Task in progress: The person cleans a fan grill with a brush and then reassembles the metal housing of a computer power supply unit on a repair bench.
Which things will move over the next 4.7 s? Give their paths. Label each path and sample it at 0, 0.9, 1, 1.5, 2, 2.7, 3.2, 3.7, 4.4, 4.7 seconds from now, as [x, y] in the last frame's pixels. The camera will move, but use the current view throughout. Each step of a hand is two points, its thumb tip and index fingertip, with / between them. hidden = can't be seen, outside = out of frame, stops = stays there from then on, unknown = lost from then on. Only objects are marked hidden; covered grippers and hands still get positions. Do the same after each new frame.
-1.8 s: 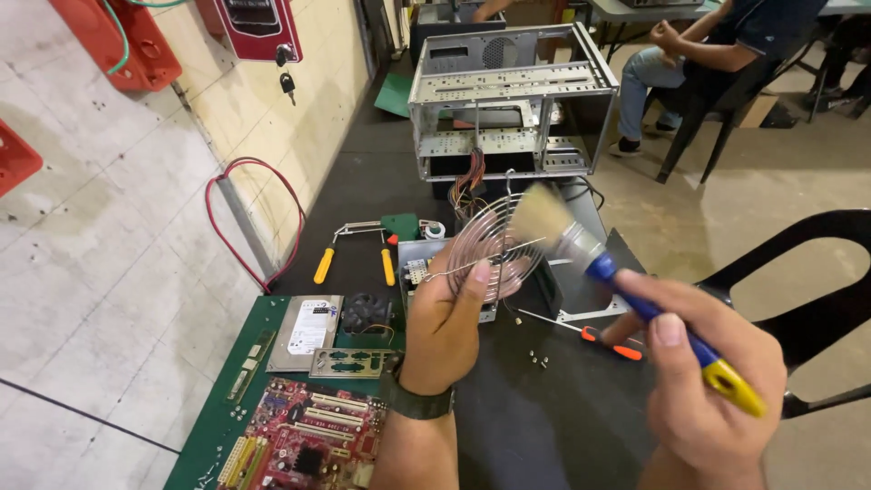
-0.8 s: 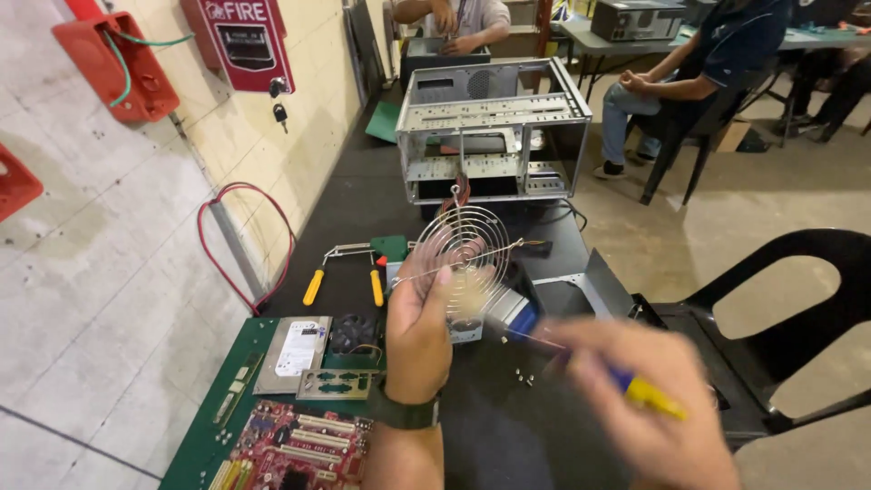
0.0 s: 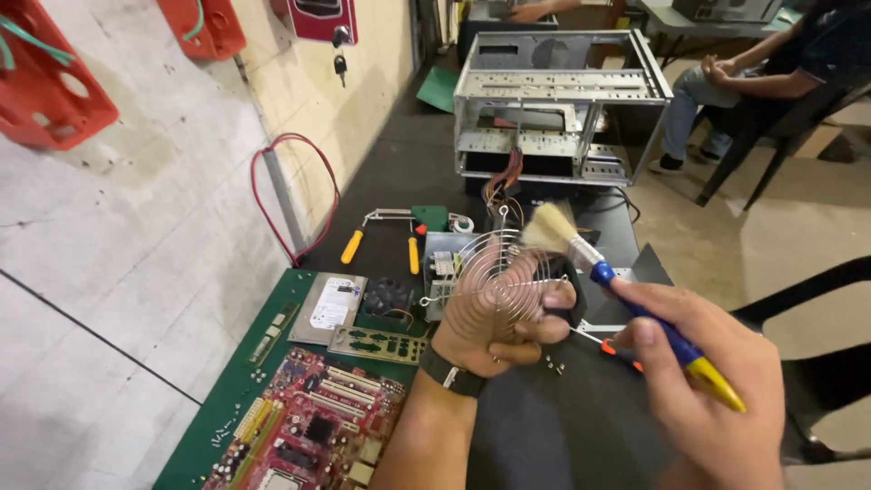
round wire fan grill: [498, 289] [489, 292] [487, 294] [479, 290] [468, 288] [477, 292] [446, 296] [461, 308] [462, 305] [444, 292]
blue and yellow paintbrush: [629, 299] [590, 400] [624, 344] [574, 417] [591, 358] [569, 420] [634, 319] [598, 421] [628, 320] [579, 405]
left hand: [496, 236]/[550, 245] [479, 236]/[559, 249] [477, 235]/[553, 244] [468, 228]/[549, 238] [450, 228]/[542, 220] [475, 228]/[565, 227] [492, 239]/[546, 234] [475, 236]/[563, 236] [467, 241]/[544, 241] [464, 230]/[525, 240]
right hand: [637, 319]/[620, 292] [594, 428]/[555, 400] [619, 362]/[599, 332] [570, 442]/[534, 411] [585, 393]/[566, 360] [580, 456]/[534, 423] [632, 342]/[612, 307] [623, 466]/[567, 422] [614, 373]/[582, 331] [599, 433]/[542, 391]

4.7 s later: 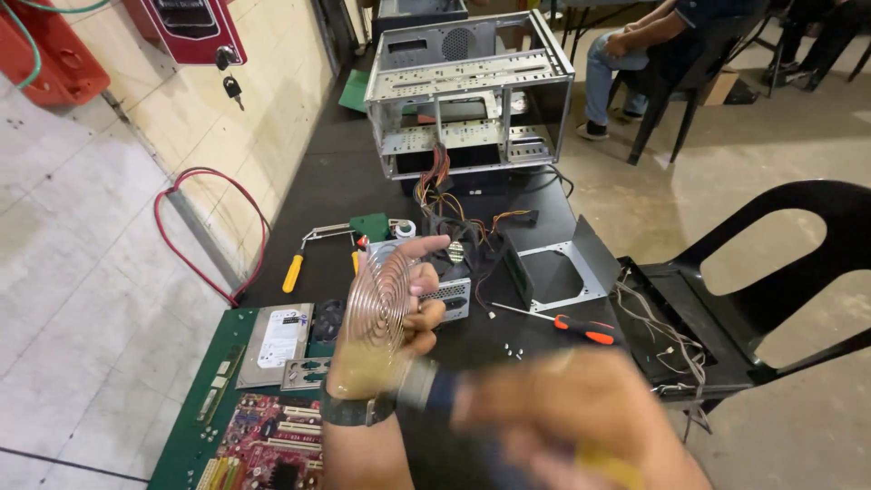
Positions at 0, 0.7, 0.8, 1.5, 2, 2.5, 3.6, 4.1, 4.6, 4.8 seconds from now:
round wire fan grill: [376, 308] [353, 311] [349, 317] [464, 248] [474, 434] [460, 432] [443, 447] stops
blue and yellow paintbrush: [490, 412] [465, 416] [485, 363] [589, 266] [698, 278] [592, 444] [581, 469] [573, 463] stops
grey metal power supply cover: [562, 271] [562, 271] [562, 271] [562, 271] [562, 271] [562, 271] [562, 271] [562, 271] [601, 225] [603, 297]
left hand: [380, 241]/[446, 239] [321, 254]/[404, 264] [313, 259]/[385, 284] [418, 243]/[425, 253] [439, 421]/[445, 391] [444, 445]/[416, 391] outside/[451, 464] outside/[454, 463] outside/[455, 463] outside/[445, 477]
right hand: [506, 440]/[456, 403] [461, 429]/[433, 406] [484, 392]/[456, 377] [614, 295]/[599, 259] [718, 259]/[681, 255] [606, 400]/[608, 420] [586, 460]/[599, 455] [594, 262]/[624, 253] [656, 251]/[661, 288] [619, 361]/[616, 382]

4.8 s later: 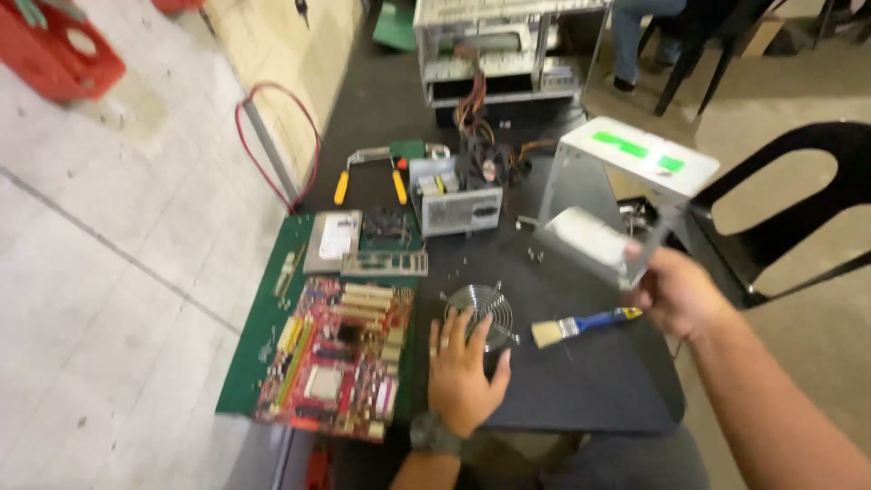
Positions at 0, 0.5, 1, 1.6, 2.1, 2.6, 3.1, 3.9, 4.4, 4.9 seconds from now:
round wire fan grill: [479, 317] [479, 317] [479, 317] [479, 317] [485, 318] [488, 328] [532, 349] [530, 259] [517, 272] [516, 274]
blue and yellow paintbrush: [587, 324] [591, 339] [607, 283] [574, 213] stops
grey metal power supply cover: [623, 199] [434, 374] [437, 387] [433, 410] [447, 407] [448, 401] [470, 403] [518, 256] [518, 257] [516, 263]
left hand: [504, 355]/[489, 320] [379, 405]/[400, 399] [381, 394]/[408, 397] [362, 406]/[400, 422] [386, 408]/[415, 426] [393, 410]/[422, 426] [410, 393]/[442, 414] [472, 253]/[492, 264] [487, 254]/[490, 247] [492, 261]/[491, 272]
right hand: [631, 253]/[628, 269] [558, 354]/[561, 362] [607, 292]/[611, 285] [534, 254]/[538, 258] [484, 338]/[519, 302] [487, 352]/[490, 293] [516, 331]/[535, 328] [561, 245]/[564, 249] [535, 258]/[536, 253] [541, 254]/[538, 256]

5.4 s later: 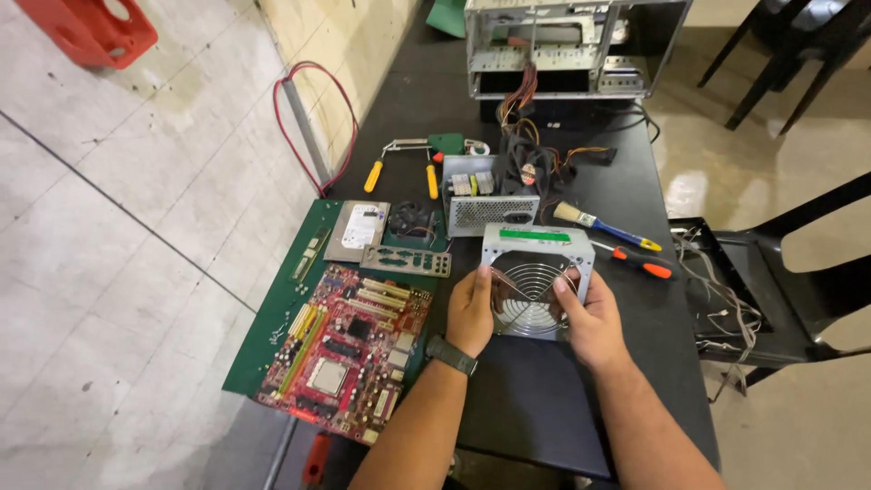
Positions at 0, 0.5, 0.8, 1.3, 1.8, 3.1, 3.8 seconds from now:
left hand: [480, 262]/[507, 289] [489, 264]/[513, 289] [502, 273]/[508, 280] [497, 270]/[511, 296] [493, 266]/[508, 251] [512, 275]/[517, 256] [506, 271]/[511, 288]

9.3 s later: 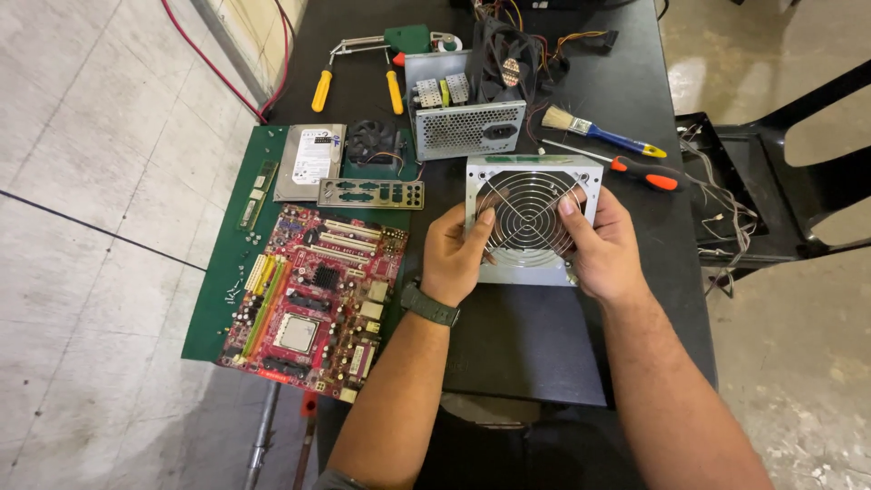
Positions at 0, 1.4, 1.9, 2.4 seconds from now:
left hand: [489, 216]/[497, 206] [496, 218]/[499, 217] stops

